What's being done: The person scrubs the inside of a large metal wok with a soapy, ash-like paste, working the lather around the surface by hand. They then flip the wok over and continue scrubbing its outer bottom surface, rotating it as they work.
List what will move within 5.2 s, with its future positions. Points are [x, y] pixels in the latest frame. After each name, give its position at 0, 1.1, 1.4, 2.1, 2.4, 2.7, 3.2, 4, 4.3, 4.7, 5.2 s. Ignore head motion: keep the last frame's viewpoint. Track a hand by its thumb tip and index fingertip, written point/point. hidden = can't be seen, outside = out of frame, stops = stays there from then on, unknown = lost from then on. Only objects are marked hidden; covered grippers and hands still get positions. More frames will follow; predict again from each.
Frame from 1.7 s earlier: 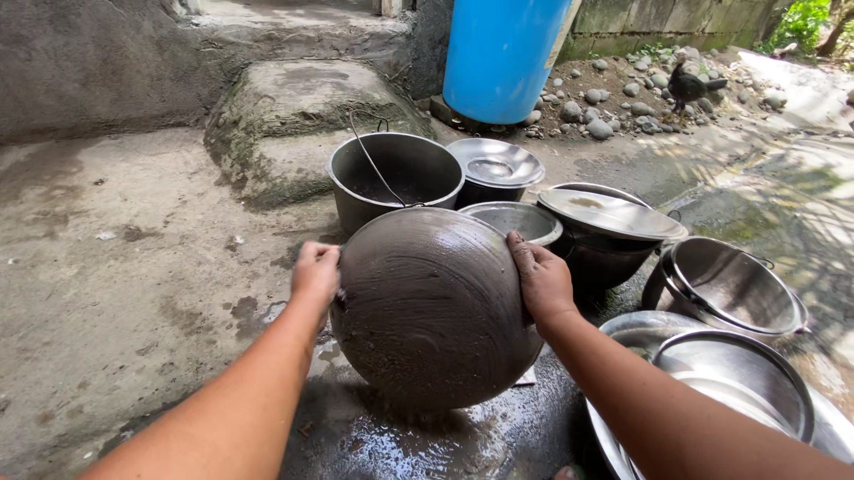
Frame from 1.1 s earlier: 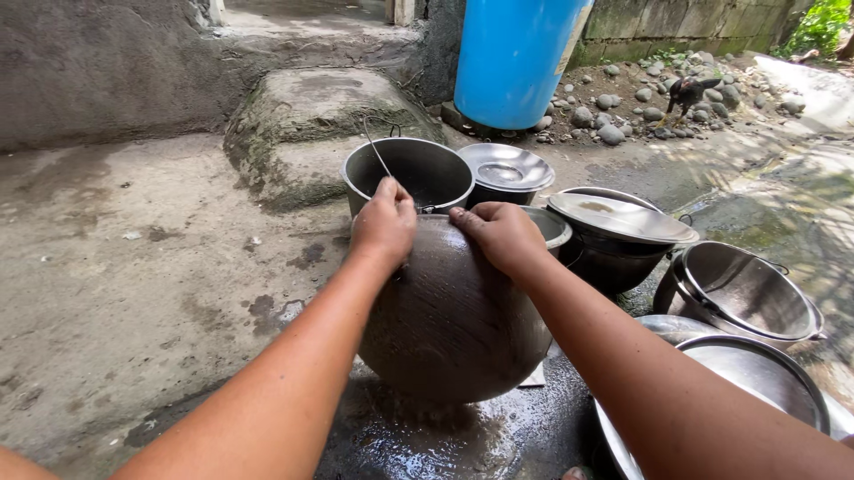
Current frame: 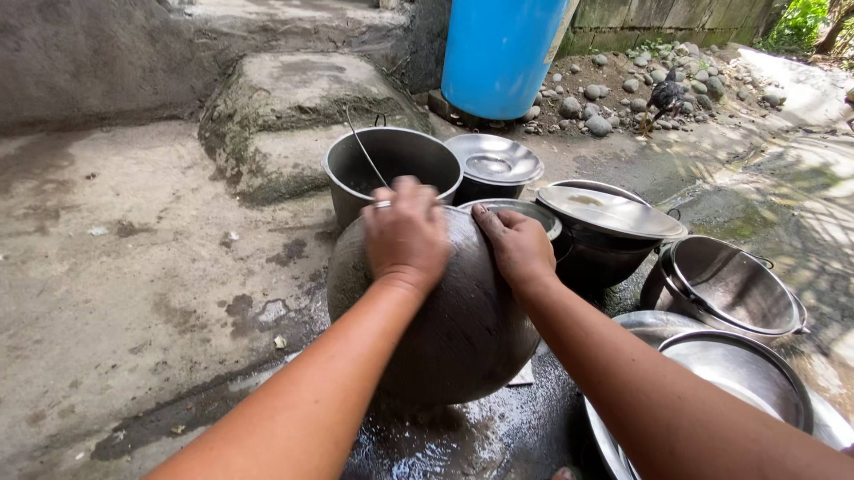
large soot-blackened metal wok: [434, 305] [452, 304] [456, 302] [447, 301] [443, 297] [449, 301] [443, 302] [447, 305] [446, 304] [440, 302] [439, 307]
left hand: [430, 214]/[427, 214] [451, 274]/[449, 273] [380, 257]/[379, 260] [391, 242]/[391, 245] [460, 290]/[462, 286] [391, 245]/[390, 248] [376, 251]/[374, 255] [435, 279]/[435, 275] [424, 267]/[425, 267] [479, 294]/[482, 282] [402, 241]/[399, 243]
right hand: [480, 211]/[482, 225] [495, 209]/[501, 228] [503, 210]/[508, 227] [485, 207]/[492, 226] [486, 206]/[496, 224] [479, 209]/[487, 227] [449, 219]/[463, 207] [468, 223]/[479, 216] [471, 222]/[481, 215] [466, 218]/[472, 212] [460, 220]/[462, 215]

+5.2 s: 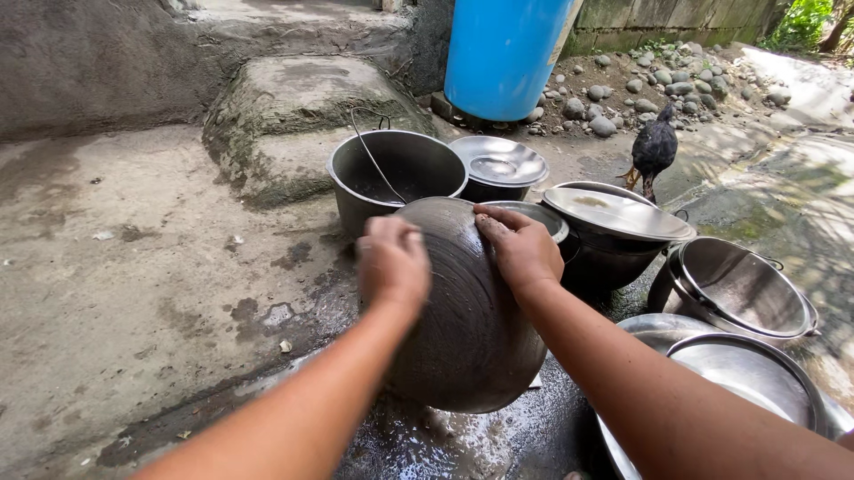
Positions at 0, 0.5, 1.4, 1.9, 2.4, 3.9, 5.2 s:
small steel wool scrubber: hidden [380, 284] [390, 304] [396, 314] hidden hidden hidden
left hand: [419, 237]/[416, 240] [377, 232]/[375, 236] [418, 262]/[416, 261] [386, 270]/[385, 269] [440, 258]/[441, 257] [486, 194]/[487, 199] [482, 195]/[476, 198]
right hand: [479, 218]/[480, 212] [486, 205]/[481, 212] [503, 202]/[499, 213] [505, 204]/[506, 214] [506, 202]/[502, 214] [616, 269]/[604, 268] [526, 189]/[517, 194]

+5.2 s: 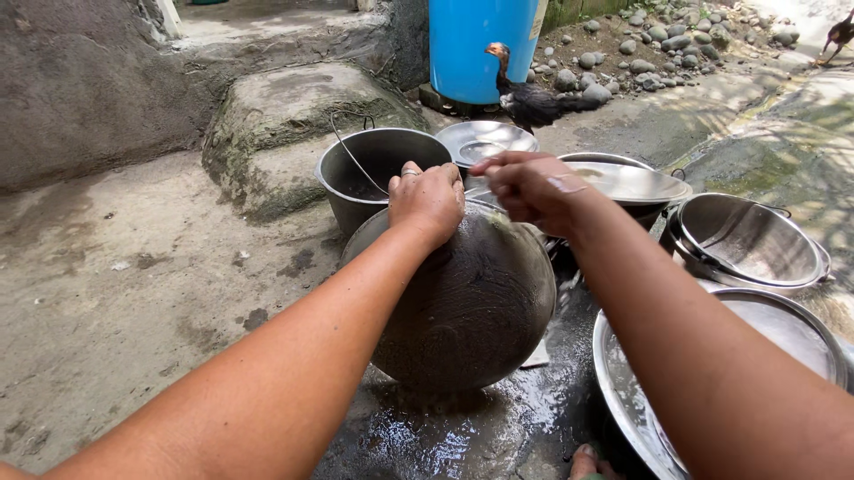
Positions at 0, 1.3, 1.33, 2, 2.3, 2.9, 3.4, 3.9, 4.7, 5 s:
left hand: [457, 184]/[453, 187] [473, 266]/[474, 260] [481, 273]/[482, 265] [436, 246]/[432, 237] [412, 215]/[414, 218] [436, 207]/[433, 208] [439, 207]/[436, 203] [459, 210]/[456, 204] [405, 201]/[404, 204] [451, 213]/[448, 203]
right hand: [501, 171]/[493, 177] [464, 207]/[480, 198] [465, 207]/[480, 198] [462, 206]/[472, 199] [464, 202]/[468, 198] [466, 174]/[455, 205] [466, 168]/[454, 206] [477, 169]/[461, 210] [484, 171]/[461, 210] [477, 173]/[461, 209]

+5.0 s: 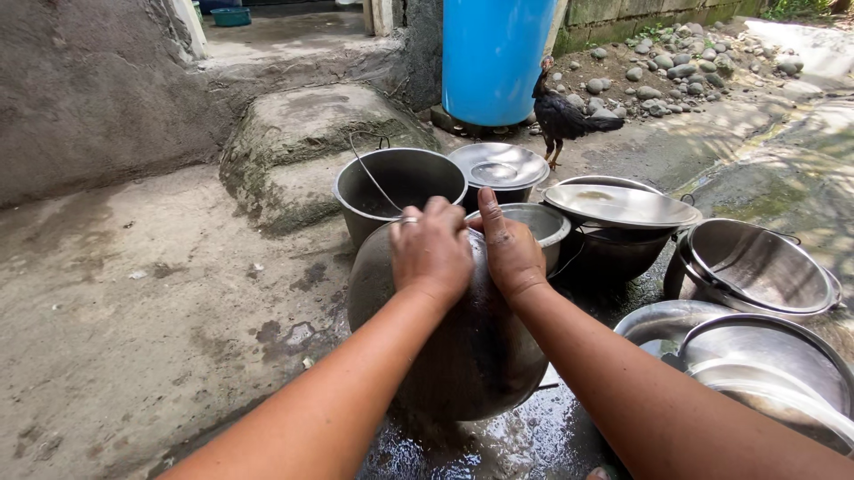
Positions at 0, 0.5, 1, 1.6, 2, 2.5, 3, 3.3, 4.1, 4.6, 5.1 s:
large soot-blackened metal wok: [450, 317] [453, 317] [455, 322] [474, 333] [447, 319] [448, 312] [456, 312] stops
small steel wool scrubber: hidden hidden [361, 306] [392, 307] hidden hidden hidden hidden hidden hidden hidden
left hand: [458, 229]/[455, 220] [409, 231]/[403, 230] [364, 255]/[360, 259] [391, 252]/[385, 254] [432, 234]/[427, 229] [418, 226]/[415, 225] [390, 237]/[389, 243] [426, 228]/[423, 233] [442, 236]/[441, 237] [410, 233]/[408, 237] [444, 224]/[442, 222]
right hand: [485, 191]/[467, 225] [475, 196]/[466, 228] [504, 214]/[494, 233] [441, 229]/[457, 231] [445, 211]/[456, 225] [468, 209]/[475, 214] [488, 211]/[490, 218] [491, 211]/[491, 223] [495, 212]/[494, 222] [494, 211]/[494, 218] [491, 205]/[487, 225]

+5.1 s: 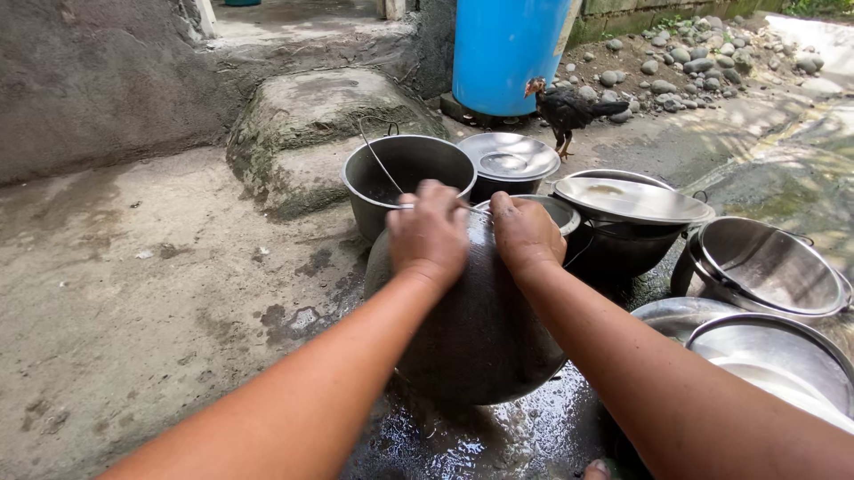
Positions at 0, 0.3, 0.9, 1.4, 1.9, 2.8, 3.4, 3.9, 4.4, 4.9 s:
left hand: [454, 216]/[452, 215] [411, 220]/[411, 227] [434, 221]/[431, 225] [386, 233]/[386, 240] [428, 224]/[423, 224] [477, 245]/[474, 232] [497, 258]/[499, 249] [457, 260]/[458, 256] [474, 266]/[480, 265] [496, 263]/[499, 259]
right hand: [502, 199]/[496, 219] [500, 195]/[493, 223] [505, 173]/[492, 218] [513, 170]/[499, 219] [524, 180]/[513, 219] [473, 205]/[484, 203] [480, 203]/[486, 204] [491, 201]/[495, 201] [499, 203]/[504, 204] [494, 210]/[494, 204]

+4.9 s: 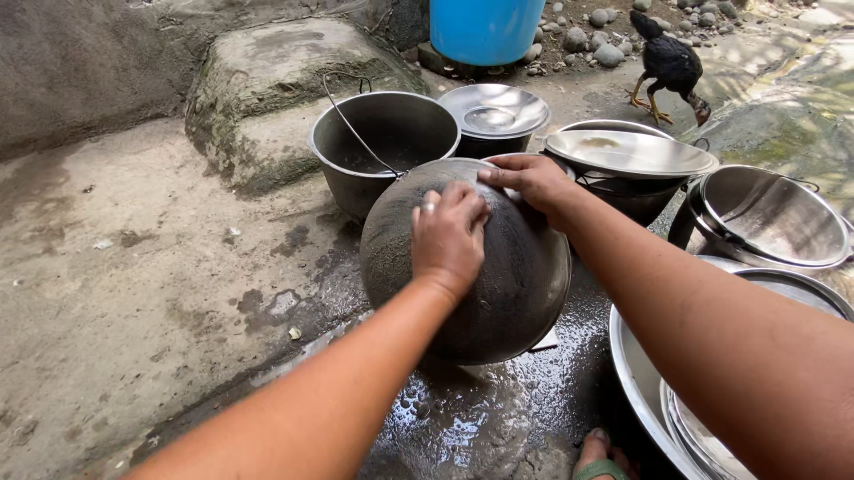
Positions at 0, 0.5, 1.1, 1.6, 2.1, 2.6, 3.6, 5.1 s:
left hand: [487, 227]/[491, 223] [494, 258]/[508, 251] [471, 238]/[483, 234] [495, 331]/[513, 326] [519, 326]/[536, 321] [434, 213]/[435, 212] [387, 235]/[387, 232] [386, 211]/[387, 210]
right hand: [483, 170]/[482, 164] [478, 176]/[477, 158] [481, 191]/[477, 166] [485, 187]/[481, 163] [488, 183]/[482, 163] [491, 189]/[490, 167] [487, 187]/[491, 168] [495, 184]/[485, 173]

